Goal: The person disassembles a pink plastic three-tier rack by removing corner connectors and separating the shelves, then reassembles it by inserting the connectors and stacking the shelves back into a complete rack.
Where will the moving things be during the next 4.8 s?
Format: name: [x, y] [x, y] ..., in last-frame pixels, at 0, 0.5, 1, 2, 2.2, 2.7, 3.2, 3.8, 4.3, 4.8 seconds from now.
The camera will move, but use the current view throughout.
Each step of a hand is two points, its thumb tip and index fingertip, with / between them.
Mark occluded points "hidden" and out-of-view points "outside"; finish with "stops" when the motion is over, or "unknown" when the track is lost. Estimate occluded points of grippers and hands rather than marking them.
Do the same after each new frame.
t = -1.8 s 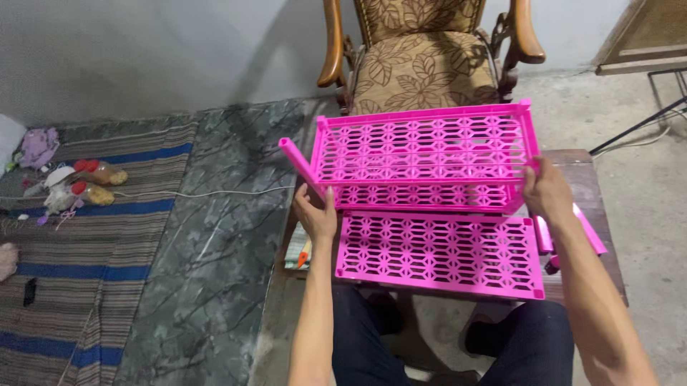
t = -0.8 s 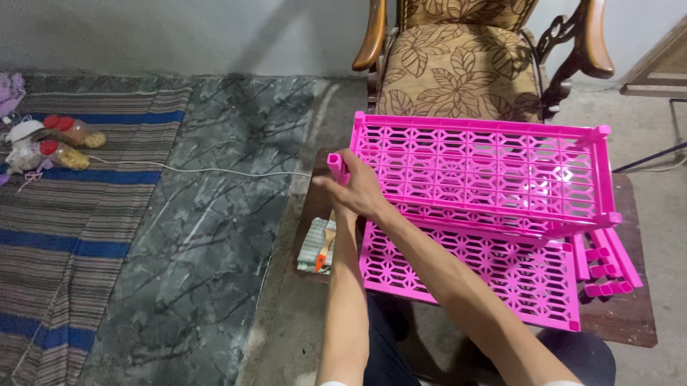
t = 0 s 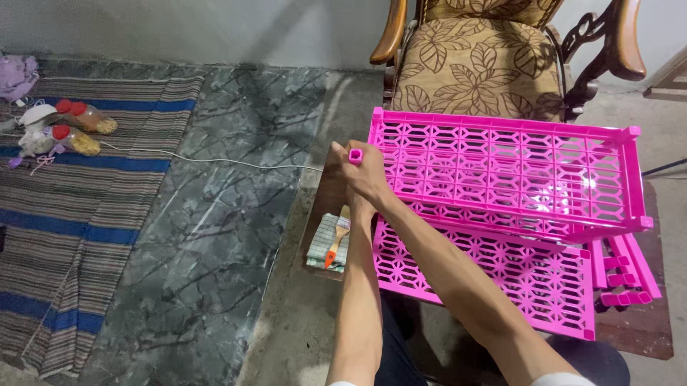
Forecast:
pink plastic two-shelf rack with handles: [502, 178] [506, 177] [508, 174] [500, 179] [498, 171] [490, 173] [491, 182] [486, 174] [490, 174] [492, 173]
pink plastic connector tube: [356, 161] [359, 159] [358, 159] [352, 150] [404, 147] [545, 178] [558, 201] outside [640, 261] [612, 258]
left hand: [378, 174]/[359, 158] [379, 173]/[360, 158] [376, 170]/[363, 159] [378, 167]/[367, 165] [376, 167]/[367, 171] [376, 170]/[360, 173] [474, 218]/[456, 178] [463, 209]/[455, 172] stops
right hand: [336, 145]/[353, 165] [339, 142]/[358, 163] [336, 143]/[357, 164] [327, 134]/[352, 152] [383, 126]/[397, 143] [536, 184]/[546, 167] [551, 208]/[568, 191] outside [641, 263]/[655, 260] [607, 260]/[622, 263]

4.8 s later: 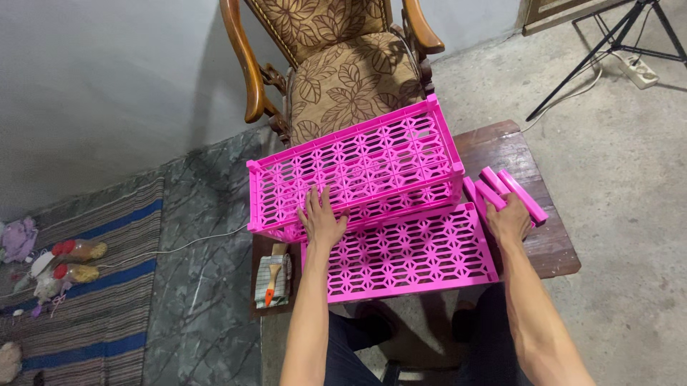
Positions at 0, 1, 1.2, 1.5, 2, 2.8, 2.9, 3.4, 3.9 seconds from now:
pink plastic two-shelf rack with handles: [354, 172] [352, 177] [350, 178] [349, 180] [350, 181] [335, 168] [335, 176] [359, 195] [367, 205]
left hand: [347, 212]/[325, 187] [345, 218]/[324, 191] [344, 221]/[323, 192] [344, 221]/[321, 192] [267, 203]/[245, 201] [186, 205]/[222, 191] [180, 207]/[222, 201] [231, 213]/[248, 218] [243, 220]/[255, 216]
right hand: [488, 202]/[503, 198] [484, 192]/[493, 193] [462, 150]/[470, 152] [443, 156]/[456, 146] [447, 158]/[460, 155] [467, 156]/[470, 149] [472, 165]/[474, 156] [487, 189]/[486, 186] [491, 158]/[481, 175]

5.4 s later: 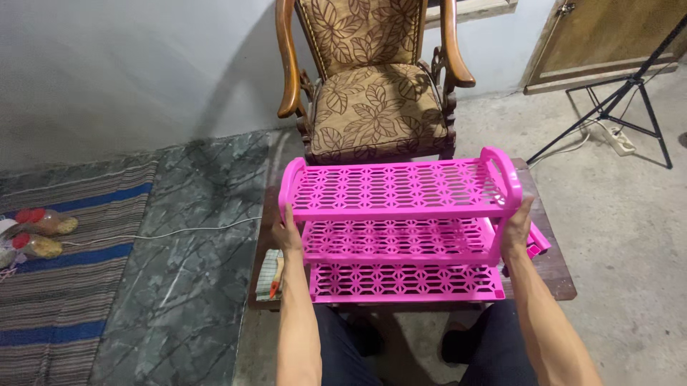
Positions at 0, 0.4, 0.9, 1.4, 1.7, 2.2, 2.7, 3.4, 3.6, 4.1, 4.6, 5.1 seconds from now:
pink plastic two-shelf rack with handles: [399, 209] [400, 212] [399, 208] [399, 211] [403, 217] [405, 214] [400, 206] [387, 186] [387, 185] [391, 193] stops
left hand: [286, 207]/[290, 205] [276, 220]/[297, 219] [287, 211]/[297, 210] [292, 215]/[296, 217] [298, 226]/[300, 225] [305, 232]/[310, 237] [308, 232]/[299, 226] [300, 201]/[297, 206] [301, 199]/[299, 208] [307, 213]/[301, 221] [297, 222]/[297, 228] [280, 240]/[290, 229]
right hand: [532, 199]/[497, 207] [532, 200]/[507, 192] [522, 195]/[499, 200] [516, 193]/[509, 205] [506, 195]/[515, 203] [393, 210]/[401, 181] [332, 228]/[312, 205] [317, 186]/[309, 178] [318, 186]/[310, 178] [322, 199]/[310, 187] [323, 208]/[308, 193] [330, 202]/[312, 191]

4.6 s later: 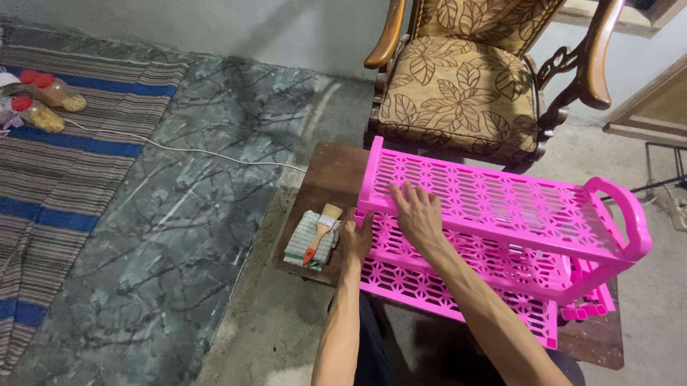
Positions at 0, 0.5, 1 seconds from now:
pink plastic two-shelf rack with handles: [492, 224] [505, 232] [490, 218]
left hand: [371, 212]/[365, 216] [359, 231]/[363, 217] [404, 284]/[403, 260]
right hand: [405, 206]/[395, 184] [420, 204]/[405, 185] [465, 206]/[454, 187]

